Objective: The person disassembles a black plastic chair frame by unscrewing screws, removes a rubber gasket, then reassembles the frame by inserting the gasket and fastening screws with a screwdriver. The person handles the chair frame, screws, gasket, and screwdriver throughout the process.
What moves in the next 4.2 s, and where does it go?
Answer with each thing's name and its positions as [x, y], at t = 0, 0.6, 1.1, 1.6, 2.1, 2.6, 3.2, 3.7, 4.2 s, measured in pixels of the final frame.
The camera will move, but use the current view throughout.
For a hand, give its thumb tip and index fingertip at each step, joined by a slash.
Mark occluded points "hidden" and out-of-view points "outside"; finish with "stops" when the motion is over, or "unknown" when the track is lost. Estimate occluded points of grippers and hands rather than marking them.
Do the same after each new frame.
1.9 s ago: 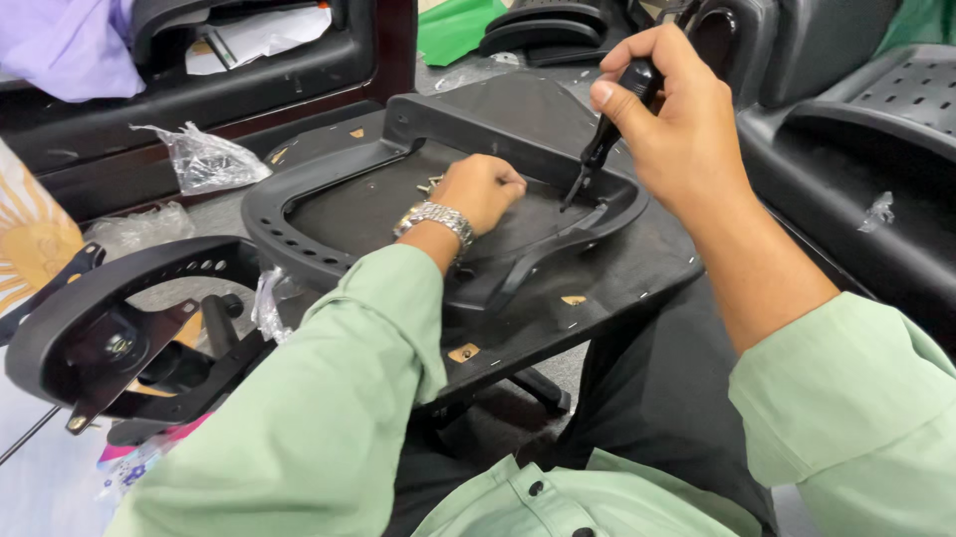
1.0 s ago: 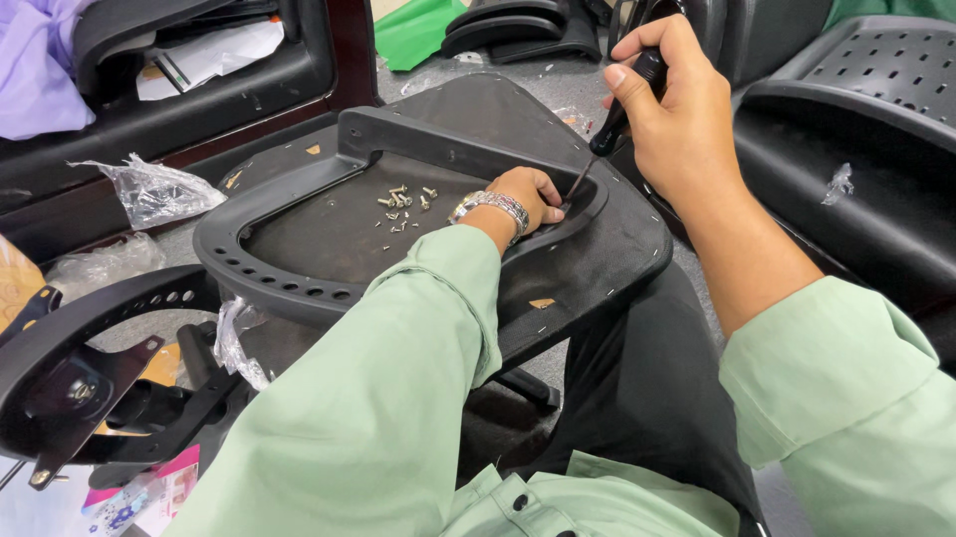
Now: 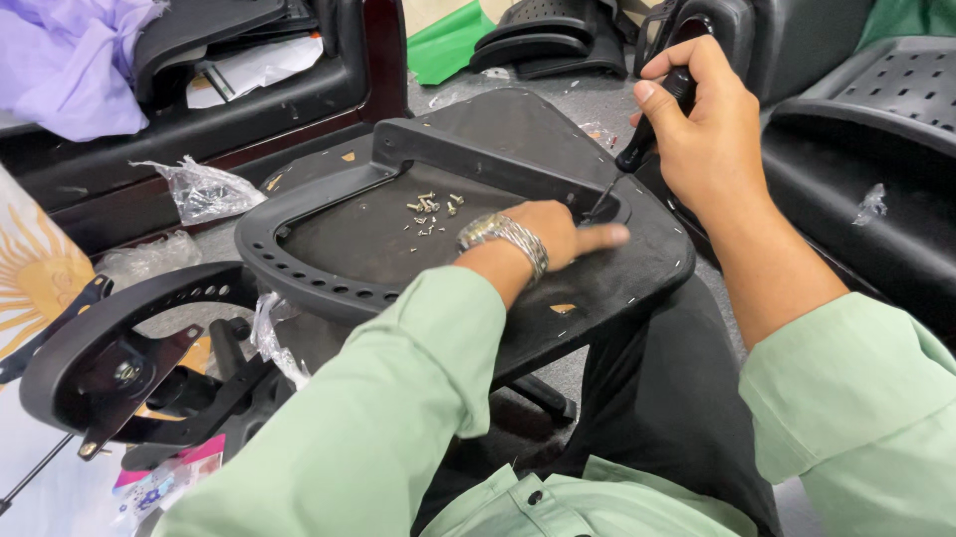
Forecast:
black-handled screwdriver: [639, 143] [615, 161] [609, 175] [609, 178] [617, 182] [612, 183] [609, 182] [621, 188] [616, 188]
black plastic armrest frame with holes: [311, 283] [324, 263] [324, 265] [319, 266] stops
left hand: [603, 243]/[559, 235] [505, 285]/[539, 268] [575, 315]/[537, 267] [568, 309]/[547, 262] [571, 311]/[547, 266] [569, 314]/[545, 267] [567, 313]/[543, 266] [543, 316]/[538, 262] [538, 315]/[542, 261]
right hand: [639, 85]/[653, 76] [610, 105]/[616, 96] [605, 117]/[611, 110] [604, 129]/[615, 125] [621, 130]/[631, 132] [610, 145]/[612, 126] [610, 135]/[599, 95] [636, 124]/[640, 98] [618, 140]/[617, 100]

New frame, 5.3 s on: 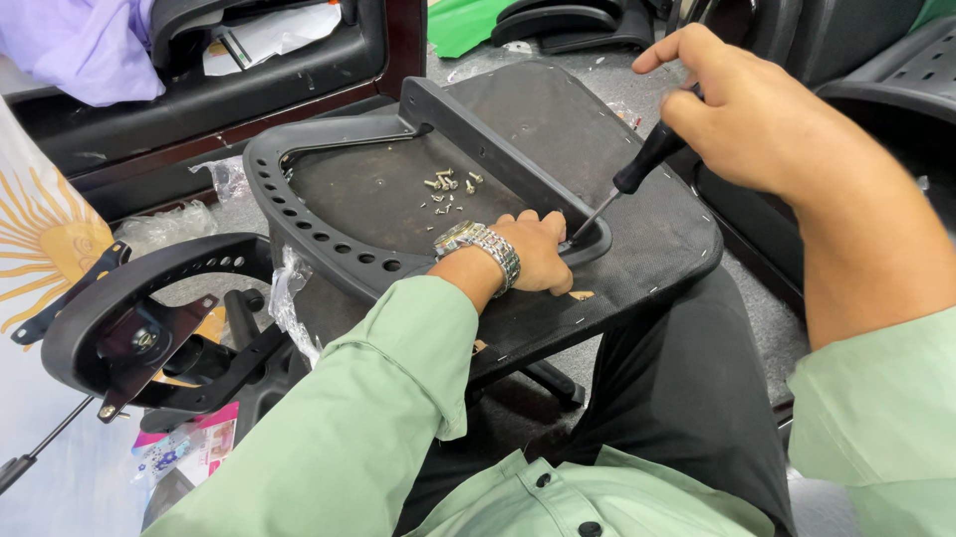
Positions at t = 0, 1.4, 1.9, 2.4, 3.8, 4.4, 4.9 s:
black-handled screwdriver: [644, 161] [654, 162] [656, 161] [662, 172] [698, 175] [683, 178] [678, 181]
left hand: [557, 294]/[560, 237] [566, 292]/[560, 238] [572, 289]/[562, 236] [575, 289]/[562, 235] [566, 237]/[557, 230] [568, 222]/[569, 225] [561, 237]/[554, 233]
right hand: [681, 112]/[655, 69] [679, 143]/[647, 73] [672, 131]/[656, 72] [686, 139]/[668, 80] [716, 141]/[713, 104] [701, 143]/[702, 107] [697, 144]/[699, 110]

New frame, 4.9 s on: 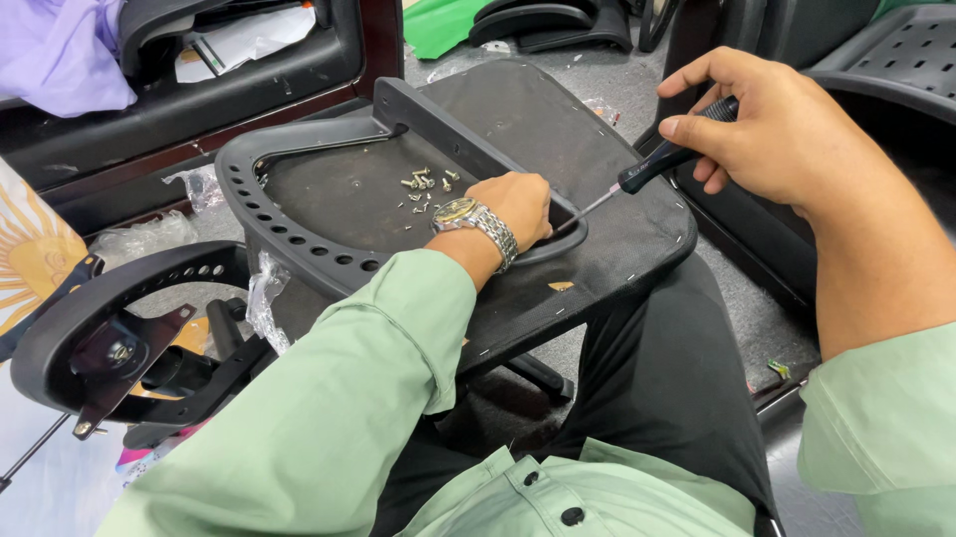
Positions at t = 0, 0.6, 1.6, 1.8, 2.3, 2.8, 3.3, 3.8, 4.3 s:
black-handled screwdriver: [651, 166] [655, 171] [544, 154] [546, 159] [427, 157] stops
black plastic armrest frame with holes: [299, 242] [299, 242] [299, 242] [299, 242] [279, 255] [246, 255] [168, 203] [173, 205] [186, 197]
left hand: [542, 227]/[535, 224] [550, 229]/[544, 230] [418, 195]/[418, 193] [413, 198]/[413, 195] [296, 176]/[285, 172] [256, 193]/[209, 211] [224, 170]/[265, 147] [249, 160]/[260, 147] [267, 165]/[279, 154]
right hand: [668, 128]/[669, 95] [666, 129]/[668, 100] [572, 171]/[553, 142] [568, 178]/[552, 147] [432, 303]/[400, 231] [429, 289]/[423, 256] [416, 255]/[400, 209] [425, 256]/[398, 201] [428, 251]/[413, 193]

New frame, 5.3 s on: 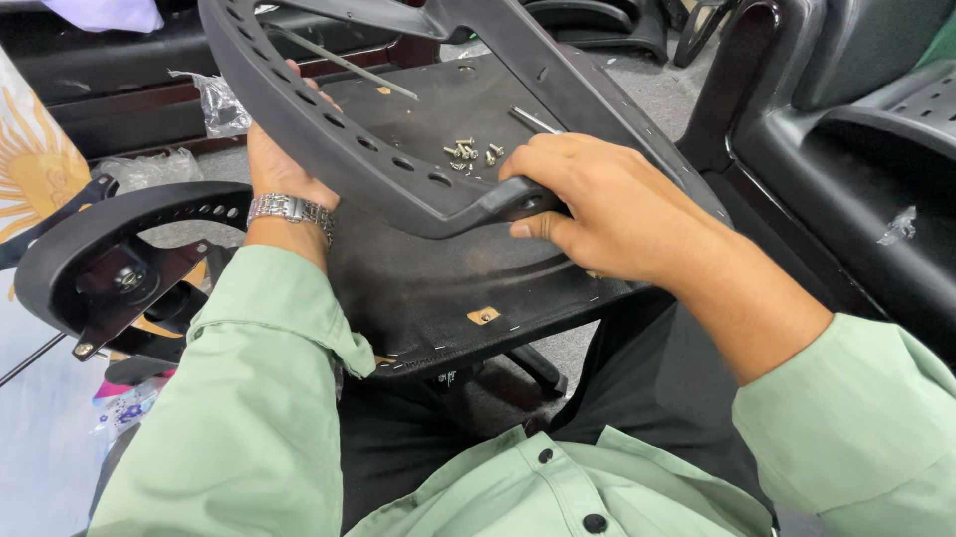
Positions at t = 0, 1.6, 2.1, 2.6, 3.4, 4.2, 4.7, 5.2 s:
black plastic armrest frame with holes: [332, 127] [599, 136] [579, 135] [661, 141] [637, 139] [773, 149] [908, 235] [948, 284]
thin grey gasket strip: [341, 63] hidden hidden hidden [565, 106] [676, 117] [847, 196] [919, 206]
right hand: [512, 234]/[508, 177] [664, 49]/[578, 44] [669, 43]/[599, 43] unknown

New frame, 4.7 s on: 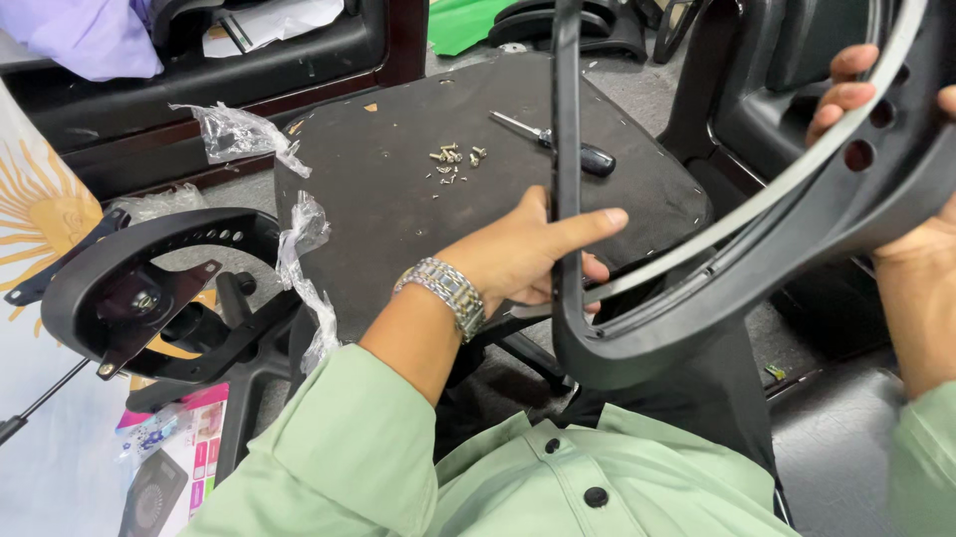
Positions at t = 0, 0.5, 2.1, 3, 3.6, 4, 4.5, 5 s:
black plastic armrest frame with holes: [851, 201] [899, 246] outside hidden hidden hidden hidden hidden
black plastic armrest frame with holes: [142, 239] [142, 239] [142, 239] [142, 239] [142, 239] [142, 239] [142, 239] [123, 235]
dark square chair seat: [478, 197] [478, 197] [478, 197] [478, 197] [470, 188] [472, 172] [466, 175] [442, 175]
thin grey gasket strip: [799, 172] [872, 175] [928, 475] hidden hidden hidden hidden hidden
left hand: [614, 217]/[567, 208] [656, 277]/[616, 260] [872, 414]/[865, 380] [400, 231]/[398, 231] [358, 261]/[350, 245] [414, 272]/[398, 251] [176, 239]/[167, 226] [140, 286]/[76, 272]
right hand: [933, 101]/[874, 76] outside/[904, 145] unknown

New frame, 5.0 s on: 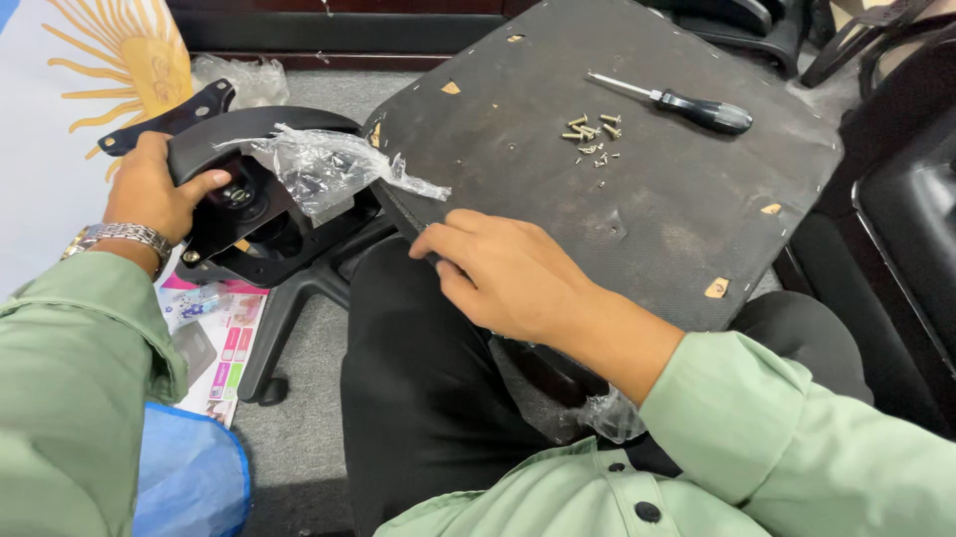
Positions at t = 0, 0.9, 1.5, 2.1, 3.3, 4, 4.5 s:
black plastic armrest frame with holes: [232, 131] [172, 155] [221, 228] outside [658, 180] [681, 182] [669, 193]
dark square chair seat: [605, 172] [581, 188] stops
left hand: [226, 179]/[170, 148] [215, 181]/[139, 153] [255, 243]/[188, 219] outside [506, 272]/[536, 266] [487, 228]/[511, 230] [470, 206]/[485, 203]
right hand: [444, 271]/[425, 254] [317, 313]/[291, 301] [329, 357]/[299, 349] [287, 296]/[293, 179] [697, 29]/[670, 10] [748, 114]/[797, 45] [738, 186]/[775, 105]

